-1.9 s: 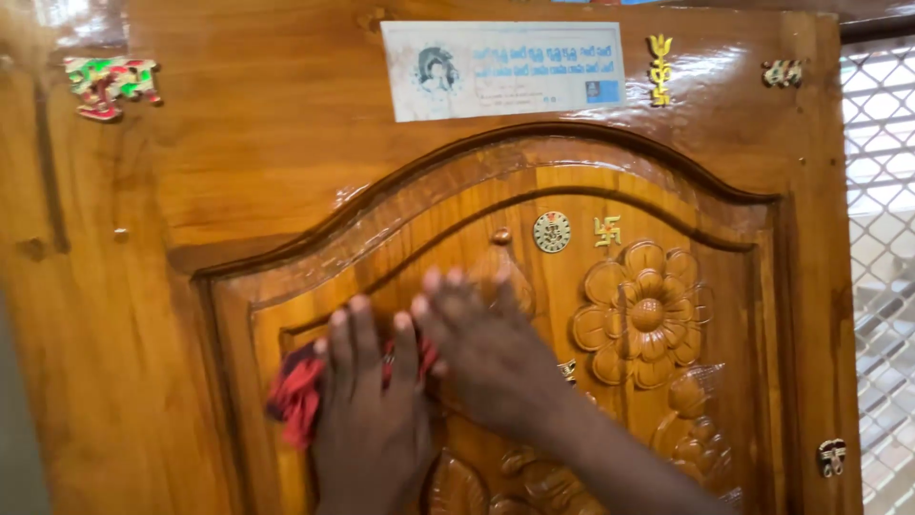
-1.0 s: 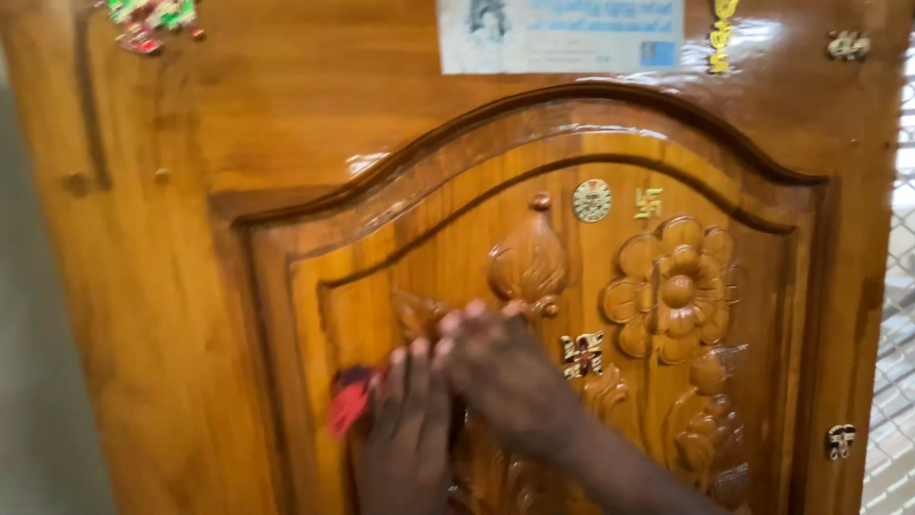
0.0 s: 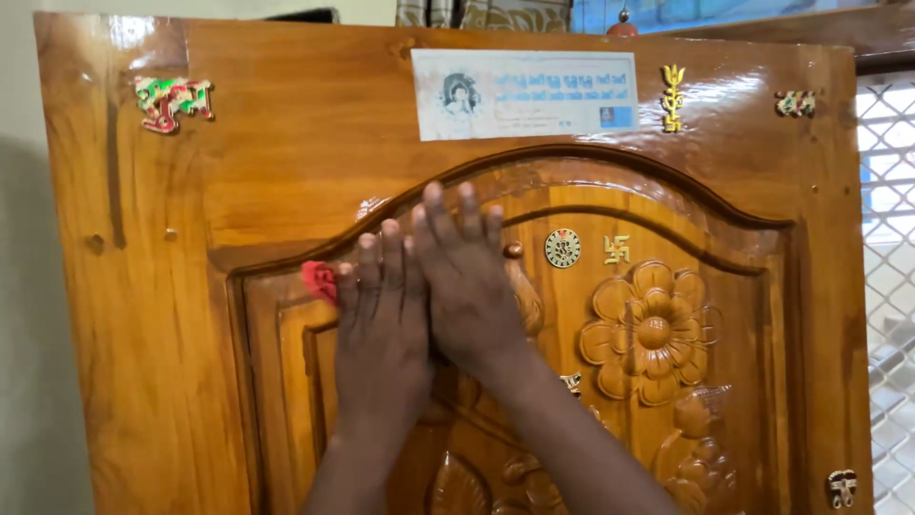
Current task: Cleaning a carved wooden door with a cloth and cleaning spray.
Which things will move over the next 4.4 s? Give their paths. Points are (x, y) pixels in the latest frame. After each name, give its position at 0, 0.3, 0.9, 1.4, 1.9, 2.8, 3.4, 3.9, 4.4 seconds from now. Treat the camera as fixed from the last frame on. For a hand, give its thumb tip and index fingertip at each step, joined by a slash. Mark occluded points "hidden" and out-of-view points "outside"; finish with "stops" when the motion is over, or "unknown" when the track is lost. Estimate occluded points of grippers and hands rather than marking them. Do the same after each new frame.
red cloth: (323, 282) (294, 307) (510, 154) (507, 158) (219, 315) (627, 196) (753, 239) (586, 194) (289, 271)
left hand: (411, 325)/(406, 250) (405, 313)/(360, 249) (578, 203)/(580, 145) (576, 197)/(573, 154) (306, 353)/(285, 298) (704, 225)/(715, 169) (820, 269)/(843, 225) (654, 237)/(664, 205) (381, 296)/(384, 270)
right hand: (434, 265)/(428, 212) (389, 270)/(361, 223) (600, 158)/(597, 111) (589, 170)/(612, 125) (292, 321)/(277, 254) (720, 206)/(732, 164) (825, 267)/(835, 229) (685, 235)/(699, 171) (433, 281)/(412, 222)

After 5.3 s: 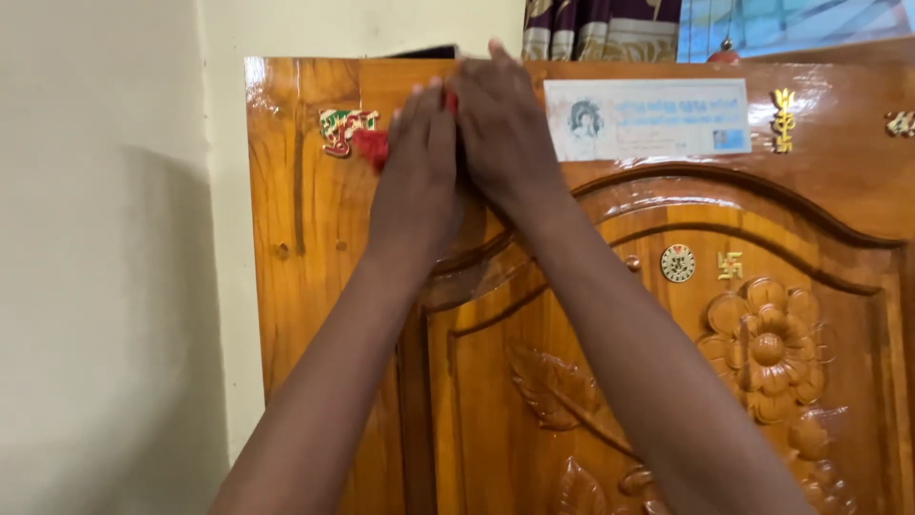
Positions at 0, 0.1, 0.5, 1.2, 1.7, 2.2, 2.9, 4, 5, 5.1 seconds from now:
red cloth: (375, 146) (368, 210) (376, 143) (362, 308) (249, 183) (227, 292) (423, 95) (577, 178) (730, 216) (717, 214)
left hand: (438, 161)/(445, 94) (432, 230)/(444, 169) (449, 166)/(457, 89) (355, 318)/(343, 277) (260, 207)/(206, 148) (315, 313)/(259, 255) (495, 151)/(491, 74) (679, 224)/(631, 154) (687, 245)/(709, 196) (692, 272)/(709, 225)
right hand: (460, 107)/(449, 77) (466, 182)/(451, 152) (463, 86)/(452, 48) (390, 285)/(357, 246) (231, 149)/(187, 98) (272, 263)/(241, 229) unknown

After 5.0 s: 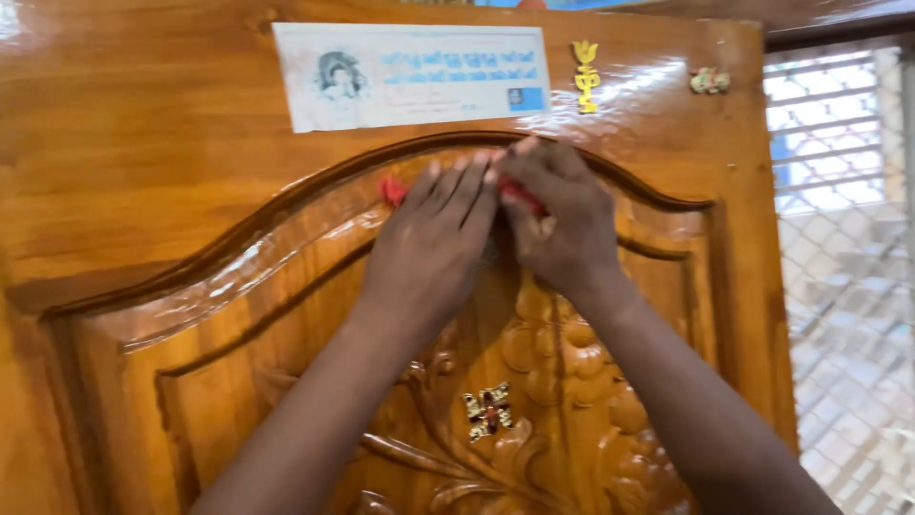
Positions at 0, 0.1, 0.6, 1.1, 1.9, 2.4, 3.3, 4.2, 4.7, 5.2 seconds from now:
red cloth: (508, 190) (494, 189) (346, 251) (522, 254) (491, 385) (568, 336) (546, 257) hidden hidden (561, 344)
left hand: (467, 227)/(484, 168) (477, 259)/(491, 202) (318, 346)/(338, 274) (515, 350)/(524, 285) (474, 449)/(481, 406) (541, 370)/(551, 321) (537, 308)/(538, 276) (591, 338)/(607, 274) (635, 295)/(638, 239) (658, 343)/(671, 290)
right hand: (510, 190)/(501, 163) (520, 217)/(510, 194) (369, 287)/(353, 249) (535, 294)/(519, 273) (509, 413)/(491, 383) (578, 346)/(561, 327) (556, 279)/(542, 261) (575, 355)/(591, 290) (652, 297)/(642, 257) (653, 354)/(665, 306)

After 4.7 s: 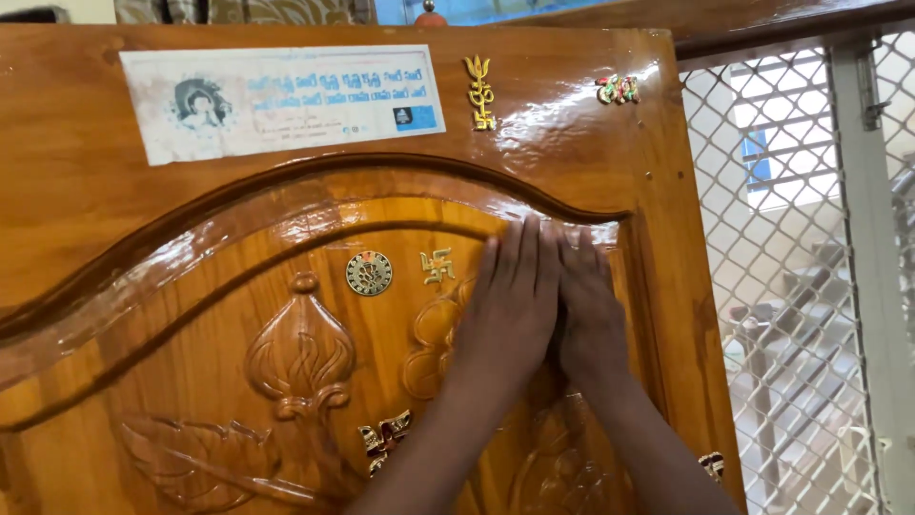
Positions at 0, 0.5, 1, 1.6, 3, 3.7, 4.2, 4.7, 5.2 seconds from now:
red cloth: hidden (485, 352) (461, 392) (505, 312) (511, 340) (546, 330) (499, 378) (484, 351) (457, 305)
left hand: (546, 301)/(544, 244) (573, 348)/(583, 294) (449, 429)/(448, 328) (464, 382)/(464, 319) (478, 400)/(467, 326) (478, 393)/(463, 319) (470, 399)/(462, 324) (459, 421)/(452, 314) (463, 414)/(415, 305)
right hand: (569, 301)/(556, 262) (580, 358)/(589, 308) (466, 429)/(474, 355) (511, 345)/(510, 307) (508, 347)/(506, 332) (547, 337)/(537, 329) (502, 368)/(493, 360) (472, 342)/(472, 312) (448, 308)/(450, 288)

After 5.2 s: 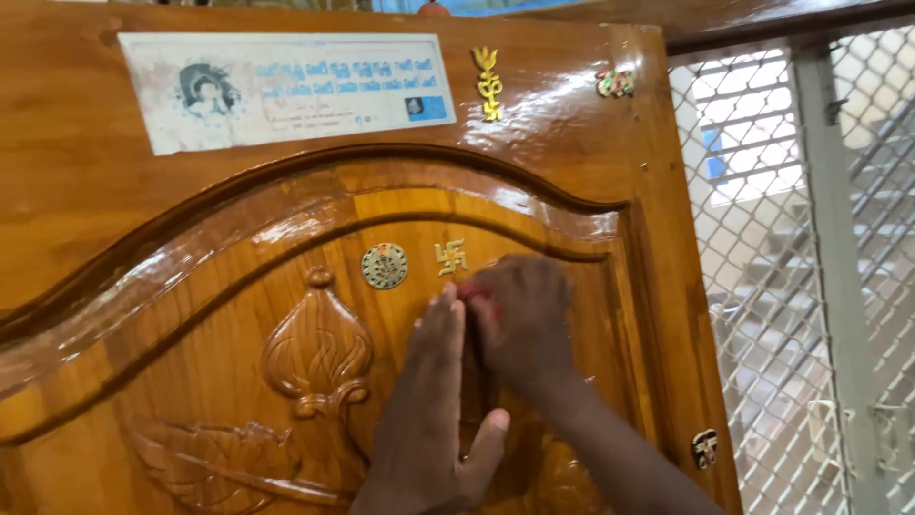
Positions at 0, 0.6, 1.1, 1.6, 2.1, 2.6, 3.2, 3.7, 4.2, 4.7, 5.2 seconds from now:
red cloth: (480, 302) (485, 314) (566, 293) (523, 365) (491, 308) (488, 397) (583, 363) (575, 361) (543, 448) (413, 454) (533, 374)
left hand: (498, 411)/(448, 303) (493, 397)/(463, 303) (493, 395)/(476, 312) (485, 402)/(476, 317) (481, 415)/(468, 319) (512, 408)/(468, 320) (499, 405)/(478, 328) (503, 410)/(482, 333) (540, 444)/(530, 374) (456, 493)/(424, 455) (568, 392)/(562, 337)
right hand: (470, 305)/(474, 285) (494, 316)/(487, 309) (561, 296)/(556, 288) (527, 356)/(527, 357) (498, 317)/(491, 304) (482, 428)/(480, 409) (583, 357)/(589, 343) (545, 386)/(559, 349) (530, 449)/(534, 388) (441, 465)/(424, 424) (580, 366)/(582, 330)

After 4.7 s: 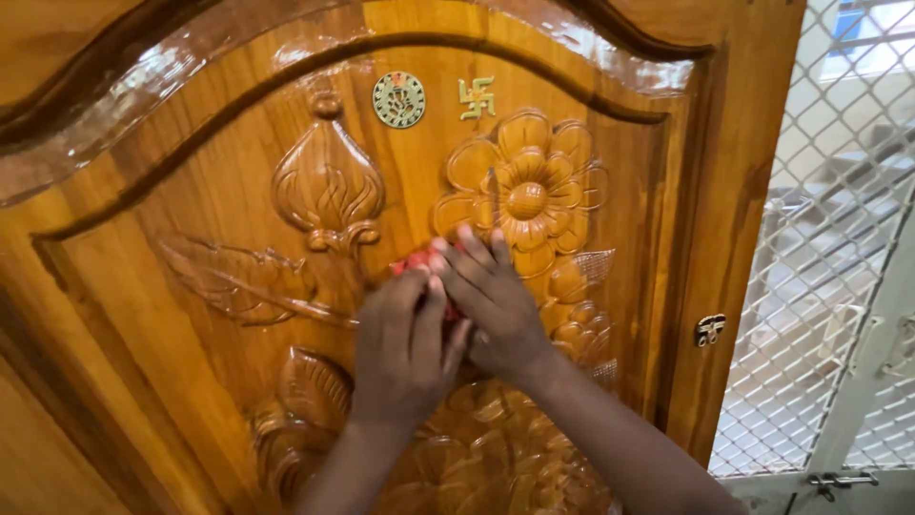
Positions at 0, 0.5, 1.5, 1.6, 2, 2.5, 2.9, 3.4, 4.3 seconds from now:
red cloth: (426, 269) (556, 215) (542, 275) (514, 286) (506, 289) (477, 289) (515, 292) (480, 266) (443, 287)
left hand: (462, 306)/(436, 268) (588, 236)/(594, 179) (606, 290)/(622, 235) (581, 306)/(598, 255) (540, 318)/(552, 288) (538, 310)/(549, 289) (498, 319)/(499, 288) (467, 301)/(467, 276) (435, 317)/(433, 288)
right hand: (452, 283)/(439, 245) (607, 214)/(619, 175) (609, 284)/(644, 236) (610, 294)/(630, 246) (546, 296)/(552, 275) (547, 290)/(559, 285) (528, 316)/(529, 286) (485, 297)/(482, 276) (456, 303)/(448, 279)

